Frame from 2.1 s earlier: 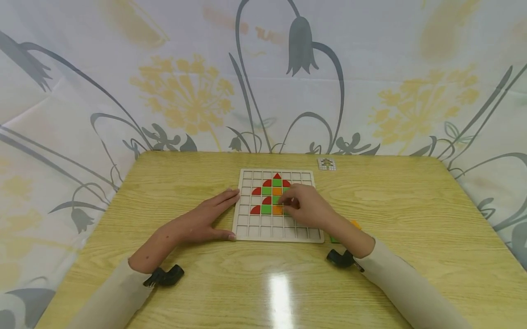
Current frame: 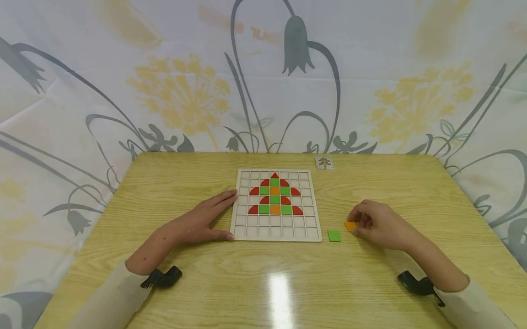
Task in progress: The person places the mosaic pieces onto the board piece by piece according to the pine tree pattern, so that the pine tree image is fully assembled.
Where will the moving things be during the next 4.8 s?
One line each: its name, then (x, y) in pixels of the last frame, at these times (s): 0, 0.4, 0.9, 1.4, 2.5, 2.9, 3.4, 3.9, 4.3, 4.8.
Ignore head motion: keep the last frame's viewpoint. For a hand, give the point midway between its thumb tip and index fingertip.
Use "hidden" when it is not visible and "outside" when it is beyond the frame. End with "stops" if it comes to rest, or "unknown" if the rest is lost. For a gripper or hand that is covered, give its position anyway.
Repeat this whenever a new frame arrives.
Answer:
orange square mosaic tile: (351, 226) (351, 224) (344, 222) (332, 221) stops
green square mosaic tile: (334, 236) (334, 236) (334, 236) (334, 236) (334, 236) (334, 235) (330, 239) (325, 237) (305, 227) (283, 218)
right hand: (351, 227) (353, 226) (348, 220) (335, 219) (334, 226) (332, 236) (327, 240) (325, 237) (305, 225) (284, 216)

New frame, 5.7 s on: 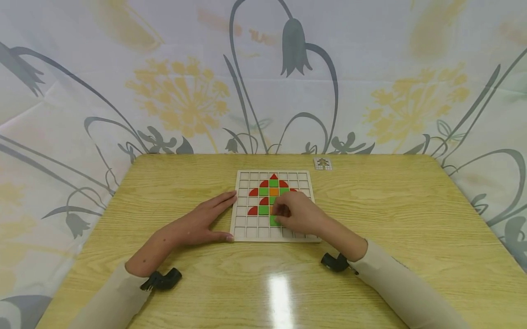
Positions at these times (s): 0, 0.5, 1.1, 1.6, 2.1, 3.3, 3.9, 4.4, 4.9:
orange square mosaic tile: (330, 223) (330, 223) (330, 223) (331, 224) (332, 229) (314, 224) (288, 226) (276, 228) (274, 231)
right hand: (276, 218) (285, 218) (320, 221) (331, 225) (335, 228) (318, 224) (292, 225) (279, 228) (278, 230)

